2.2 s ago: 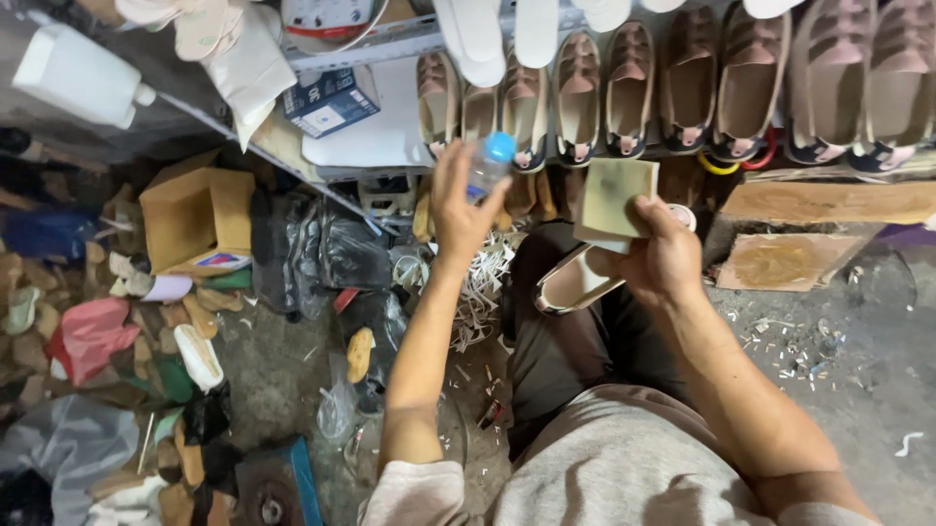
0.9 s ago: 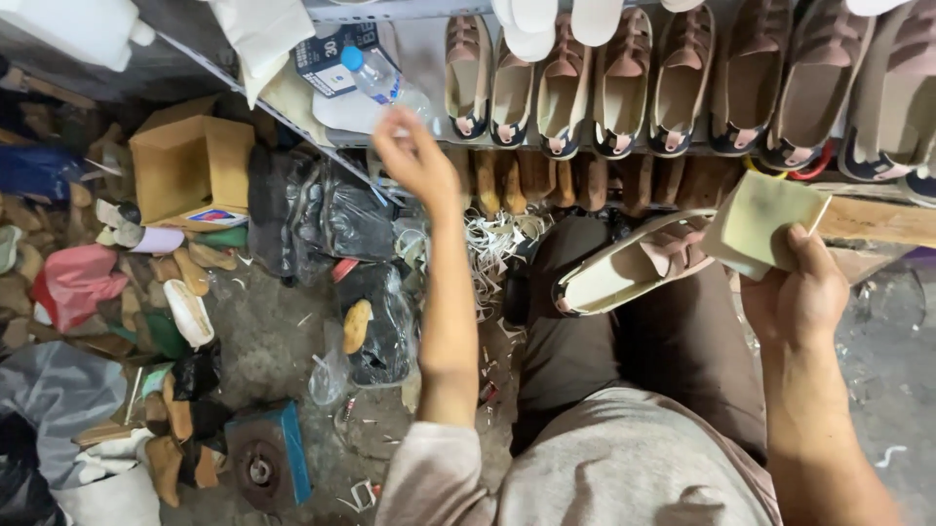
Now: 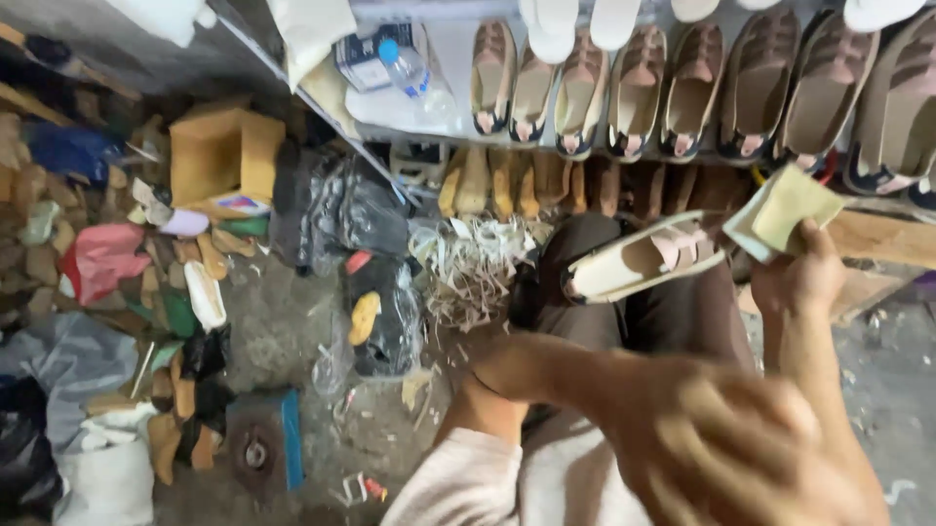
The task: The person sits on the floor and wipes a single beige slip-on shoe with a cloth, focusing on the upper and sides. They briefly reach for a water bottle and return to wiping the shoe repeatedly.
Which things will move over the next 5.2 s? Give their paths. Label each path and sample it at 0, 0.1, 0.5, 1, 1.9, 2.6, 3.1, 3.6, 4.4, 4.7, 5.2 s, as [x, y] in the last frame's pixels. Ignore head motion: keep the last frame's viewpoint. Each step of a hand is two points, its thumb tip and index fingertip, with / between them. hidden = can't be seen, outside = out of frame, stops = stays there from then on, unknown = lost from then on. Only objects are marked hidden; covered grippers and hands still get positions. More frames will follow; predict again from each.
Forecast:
beige slip-on shoe with pink straps and navy heel: [645, 259] [645, 259] [632, 265] [612, 221] [641, 179] [635, 178] [630, 187] [657, 236] [657, 223] [658, 177] [633, 162]
pale yellow wiping cloth: [784, 210] [783, 200] [734, 187] [809, 103] [677, 190] [645, 224] [675, 203] [734, 195] [695, 168] [628, 243] [754, 176]
right hand: [793, 227]/[790, 208] [778, 227]/[774, 207] [758, 187]/[755, 178] [807, 111]/[797, 99] [719, 214]/[696, 182] [664, 254]/[658, 219] [702, 230]/[691, 199] [746, 196]/[748, 184] [722, 205]/[713, 166] [665, 252]/[638, 241] [777, 193]/[769, 171]

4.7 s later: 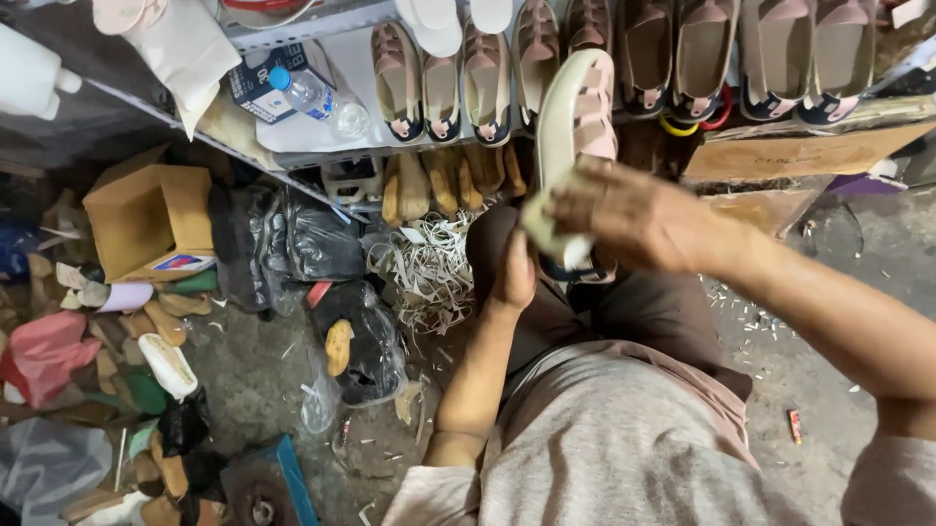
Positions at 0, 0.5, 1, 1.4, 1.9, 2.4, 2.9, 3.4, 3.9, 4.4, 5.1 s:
beige slip-on shoe with pink straps and navy heel: [575, 153] [546, 144] [559, 136] [566, 138] [566, 132] [558, 127] [562, 131] [547, 125] [548, 121] [561, 124] [566, 134]
pale yellow wiping cloth: [553, 228] [650, 138] [652, 157] [600, 178] [644, 127] [588, 164] [630, 154] [576, 203] [575, 193] [584, 172] [588, 211]
left hand: [526, 218]/[545, 193] [511, 181]/[562, 171] [510, 178]/[562, 167] [512, 182]/[570, 172] [514, 183]/[577, 171] [511, 184]/[556, 167] [512, 176]/[562, 167] [508, 173]/[545, 169] [508, 177]/[549, 165] [522, 185]/[555, 167] [517, 188]/[562, 189]
right hand: [588, 229]/[560, 224] [673, 150]/[661, 131] [676, 199]/[659, 154] [620, 188]/[595, 169] [664, 150]/[640, 127] [597, 197]/[576, 181] [652, 164]/[636, 164] [579, 218]/[584, 206] [578, 203]/[583, 207] [578, 192]/[580, 180] [590, 238]/[583, 219]

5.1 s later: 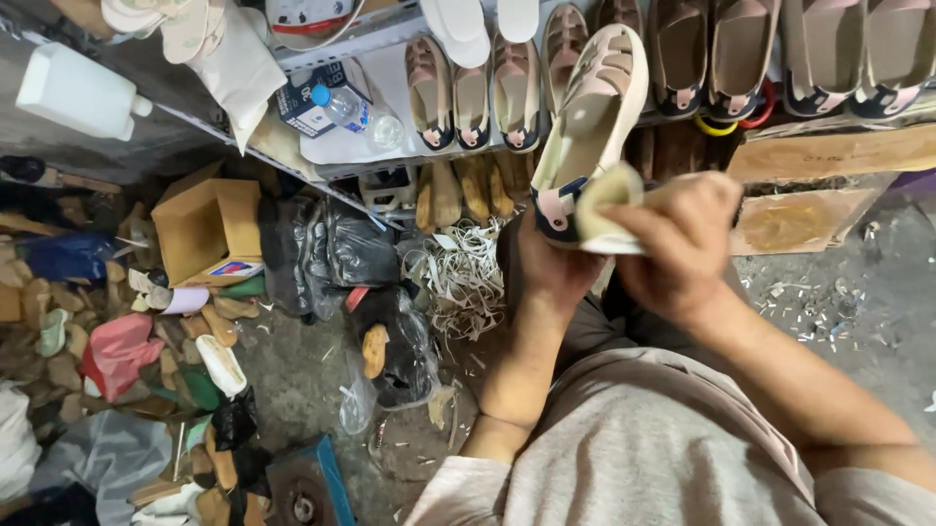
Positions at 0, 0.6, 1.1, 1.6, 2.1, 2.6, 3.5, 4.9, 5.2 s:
beige slip-on shoe with pink straps and navy heel: [589, 134] [595, 170] [587, 178] [578, 176] [572, 165] [571, 151] [612, 157] [616, 213] [613, 217]
pale yellow wiping cloth: [608, 209] [608, 266] [621, 272] [660, 253] [677, 226] [667, 225] [617, 227] [685, 72] [629, 127]
left hand: [540, 189]/[586, 189] [585, 231]/[569, 205] [585, 242]/[562, 211] [576, 232]/[557, 206] [562, 217]/[545, 193] [569, 212]/[547, 183] [598, 229]/[587, 189] [561, 262]/[582, 225] [554, 260]/[582, 227]
right hand: [611, 236]/[603, 216] [629, 277]/[617, 265] [641, 287]/[626, 270] [665, 278]/[661, 265] [676, 260]/[682, 241] [669, 252]/[666, 232] [628, 239]/[625, 218] [695, 92]/[692, 74] [633, 150]/[640, 117]

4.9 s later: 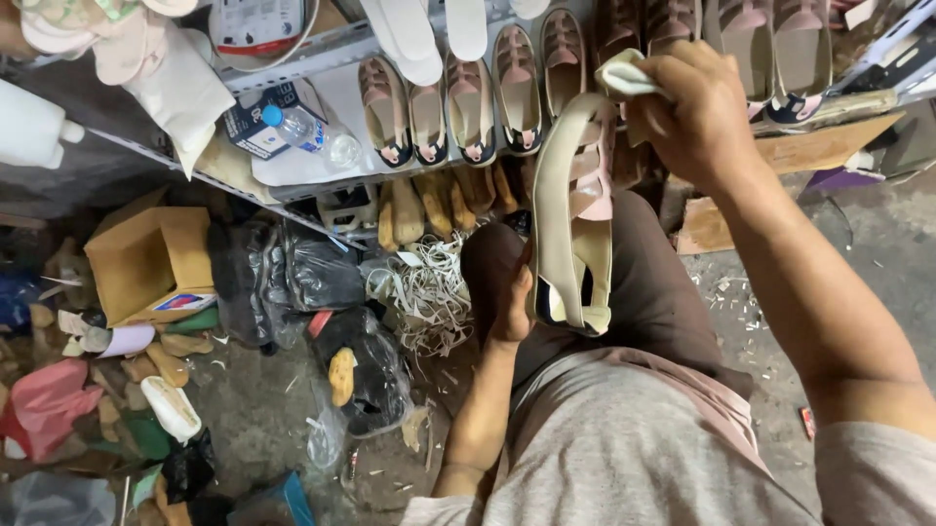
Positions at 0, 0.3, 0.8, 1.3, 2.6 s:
beige slip-on shoe with pink straps and navy heel: [573, 215] [571, 219] [566, 220] [568, 239] [530, 210]
pale yellow wiping cloth: [626, 79] [579, 131] [587, 134] [571, 207] [574, 180]
left hand: [525, 265]/[543, 228] [518, 264]/[543, 231] [513, 266]/[531, 238] [515, 262]/[543, 272] [489, 245]/[522, 237]
right hand: [636, 97]/[632, 80] [584, 153]/[588, 121] [590, 159]/[588, 126] [589, 214]/[579, 194] [595, 186]/[584, 171]

